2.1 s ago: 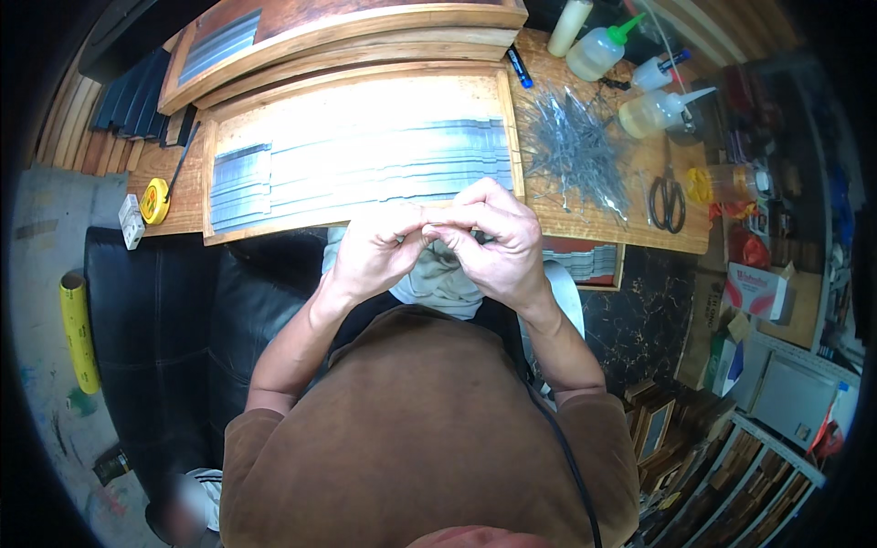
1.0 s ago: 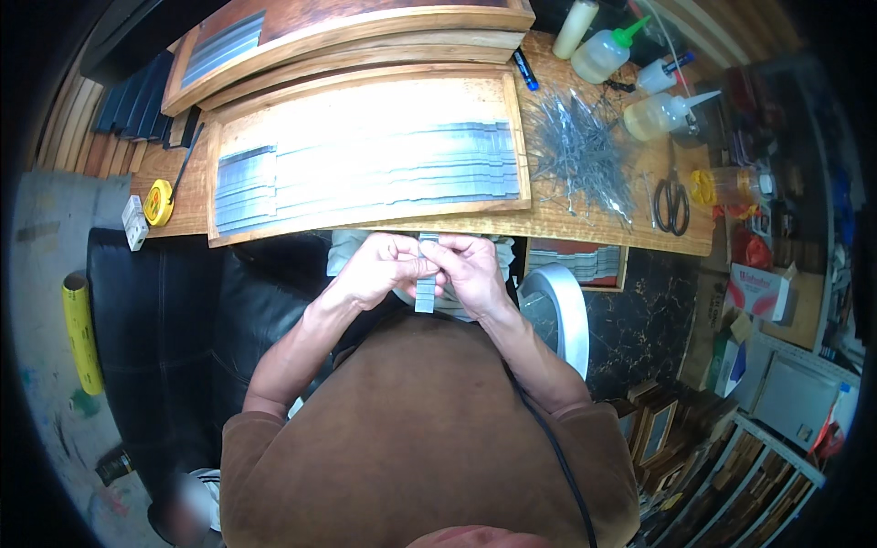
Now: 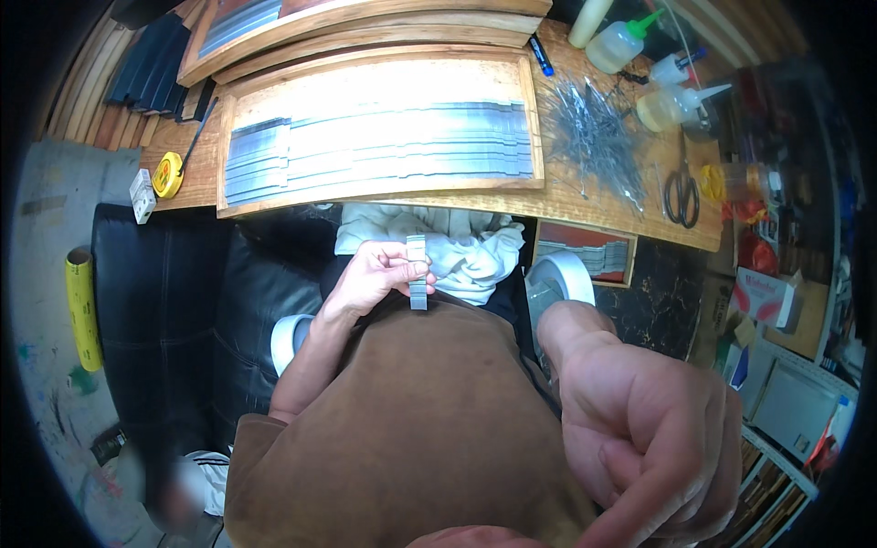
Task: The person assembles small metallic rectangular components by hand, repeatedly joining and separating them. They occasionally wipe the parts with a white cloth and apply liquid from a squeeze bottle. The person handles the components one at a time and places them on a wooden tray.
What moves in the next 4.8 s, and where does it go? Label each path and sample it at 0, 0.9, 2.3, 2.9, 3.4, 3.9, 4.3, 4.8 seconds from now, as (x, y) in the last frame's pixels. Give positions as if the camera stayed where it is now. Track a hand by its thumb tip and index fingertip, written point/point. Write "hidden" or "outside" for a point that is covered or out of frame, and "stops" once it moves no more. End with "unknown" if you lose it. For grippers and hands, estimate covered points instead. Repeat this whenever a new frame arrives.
stack of thin metal strips: (417, 273) (424, 272) (440, 252) (422, 286) (423, 253) (425, 252) (423, 279) (420, 283)
left hand: (425, 265)/(427, 266) (432, 266)/(438, 265) (449, 242)/(455, 248) (433, 278)/(441, 279) (432, 240)/(440, 244) (433, 240)/(441, 244) (432, 264)/(441, 271) (430, 272)/(437, 277)
right hand: (658, 527)/(643, 505) (669, 527)/(661, 504) (441, 219)/(438, 233) (419, 260)/(414, 259) (432, 226)/(419, 226) (428, 224)/(426, 233) (427, 247)/(427, 259) (424, 255)/(418, 261)

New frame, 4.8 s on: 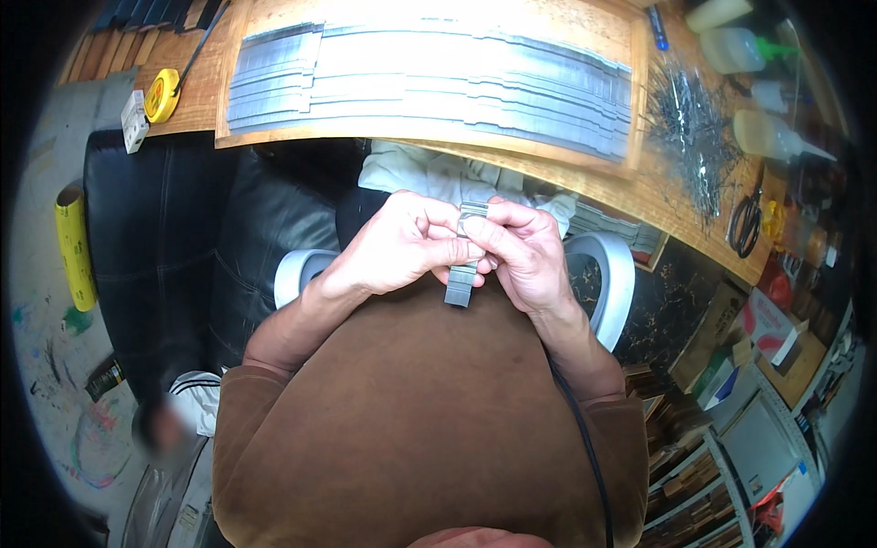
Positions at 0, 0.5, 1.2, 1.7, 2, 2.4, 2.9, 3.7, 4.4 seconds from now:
stack of thin metal strips: (465, 255) (462, 256) (462, 258) (463, 255) (449, 222) outside outside outside outside
left hand: (480, 245)/(485, 250) (477, 251)/(482, 251) (477, 253)/(485, 253) (475, 253)/(478, 255) (470, 231)/(484, 206) (412, 181)/(390, 121) (397, 169)/(378, 128) (394, 163)/(387, 135) (398, 162)/(395, 134)
right hand: (474, 221)/(466, 227) (470, 227)/(461, 230) (469, 229)/(465, 231) (464, 231)/(461, 224) (464, 226)/(457, 210) outside unknown

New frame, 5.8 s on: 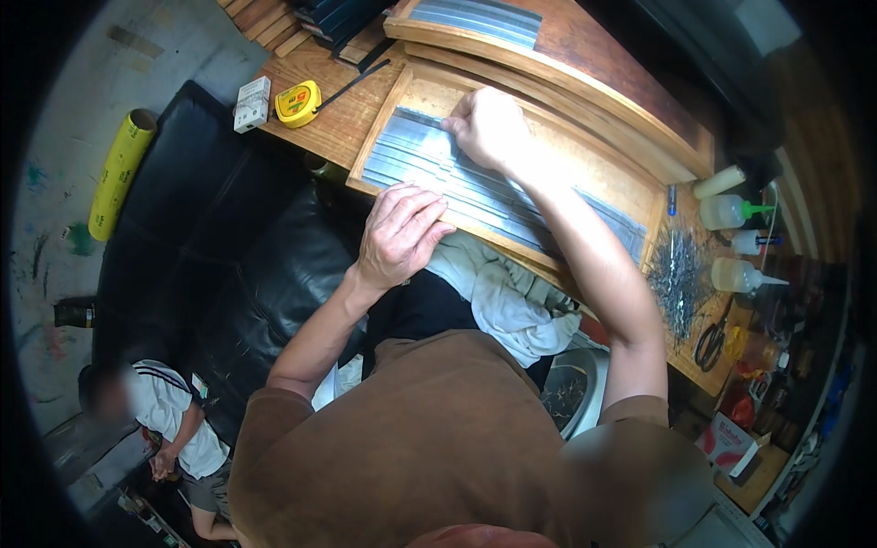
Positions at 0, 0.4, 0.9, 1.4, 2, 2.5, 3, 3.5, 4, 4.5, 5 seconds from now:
stack of thin metal strips: (425, 121) (439, 174) (472, 248) (532, 323) (535, 314) (545, 323) (543, 331) (543, 342) (540, 344) (522, 328) (513, 306)
left hand: (449, 226)/(444, 203) (436, 164)/(433, 137) (478, 246)/(488, 242) (535, 322)/(538, 322) (541, 312)/(541, 312) (536, 322)/(545, 295) (536, 327)/(544, 308) (542, 336)/(549, 318) (540, 338)/(546, 327) (530, 327)/(533, 313) (515, 305)/(519, 295)
right hand: (445, 121)/(458, 126) (433, 139)/(442, 139) (476, 315)/(468, 300) (497, 358)/(503, 346) (500, 347)/(506, 336) (640, 344)/(600, 329) (647, 349)/(612, 333) (647, 344)/(608, 332) (644, 338)/(608, 328) (536, 342)/(555, 344) (497, 347)/(497, 338)

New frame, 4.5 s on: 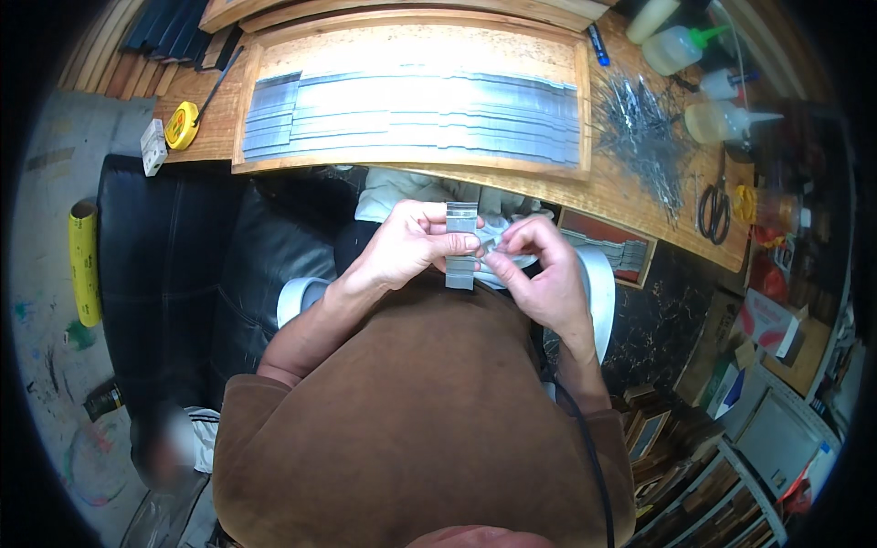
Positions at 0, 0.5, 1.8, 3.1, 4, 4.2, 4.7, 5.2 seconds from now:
stack of thin metal strips: (460, 245) (452, 224) (454, 243) (450, 268) (422, 272) (422, 266) (424, 248) (453, 242)
white cloth: (445, 211) (445, 211) (464, 223) (464, 226) (458, 221) (457, 223) (459, 220) (452, 213)
left hand: (476, 241)/(479, 225) (460, 222)/(465, 211) (461, 264)/(477, 253) (449, 287)/(455, 281) (417, 293)/(426, 285) (416, 290)/(426, 282) (427, 268)/(435, 257) (457, 264)/(468, 252)
right hand: (487, 257)/(513, 252) (456, 274)/(452, 265) (454, 242)/(468, 228) (517, 194)/(524, 183) (473, 258)/(465, 230) (459, 268)/(451, 246) (455, 259)/(464, 253) (458, 237)/(461, 217)

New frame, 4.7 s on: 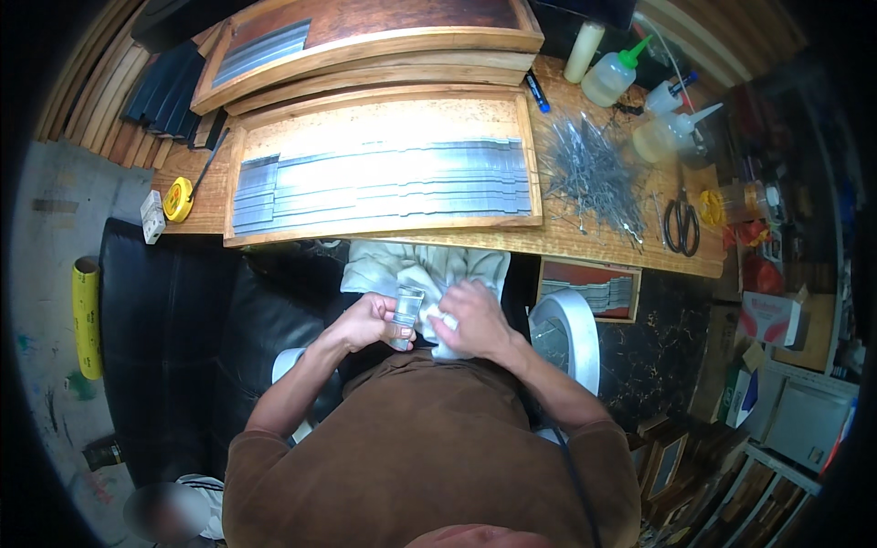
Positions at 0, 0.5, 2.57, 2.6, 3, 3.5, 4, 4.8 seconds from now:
stack of thin metal strips: (406, 314) (431, 304) (434, 308) (434, 308) (437, 314) (435, 310) (438, 312) (430, 310)
left hand: (410, 332)/(417, 321) (437, 325)/(446, 312) (446, 327)/(450, 314) (446, 327)/(451, 315) (446, 329)/(452, 318) (445, 327)/(449, 315) (447, 327)/(452, 316) (440, 326)/(444, 317)
right hand: (435, 321)/(444, 314) (435, 299)/(436, 280) (447, 287)/(440, 288) (447, 288)/(441, 288) (441, 285)/(440, 289) (444, 285)/(438, 287) (442, 279)/(441, 289) (475, 290)/(478, 269)

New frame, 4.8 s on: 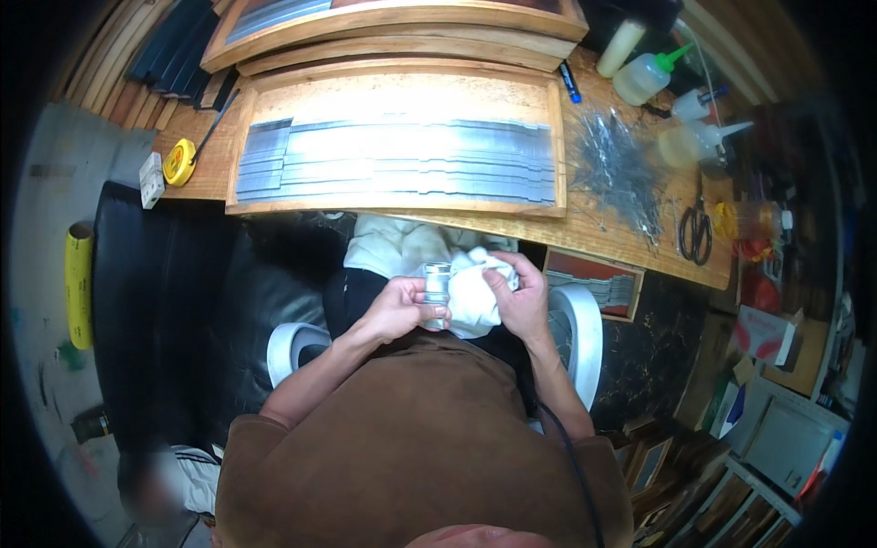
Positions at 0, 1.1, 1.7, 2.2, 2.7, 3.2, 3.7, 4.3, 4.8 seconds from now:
stack of thin metal strips: (436, 293) (433, 284) (436, 282) (468, 283) (467, 268) (495, 221) (504, 225) (465, 276) (490, 240)
left hand: (445, 310)/(449, 301) (445, 300)/(450, 288) (438, 278)/(453, 283) (477, 277)/(481, 275) (476, 271)/(479, 268) (499, 229)/(518, 208) (500, 233)/(534, 210) (477, 269)/(482, 271) (486, 241)/(512, 228)
right hand: (484, 276)/(488, 255) (465, 319)/(488, 290) (441, 333)/(444, 320) (451, 333)/(448, 319) (447, 319)/(444, 309) (508, 224)/(502, 204) (512, 234)/(504, 211) (472, 247)/(462, 252) (492, 242)/(488, 216)

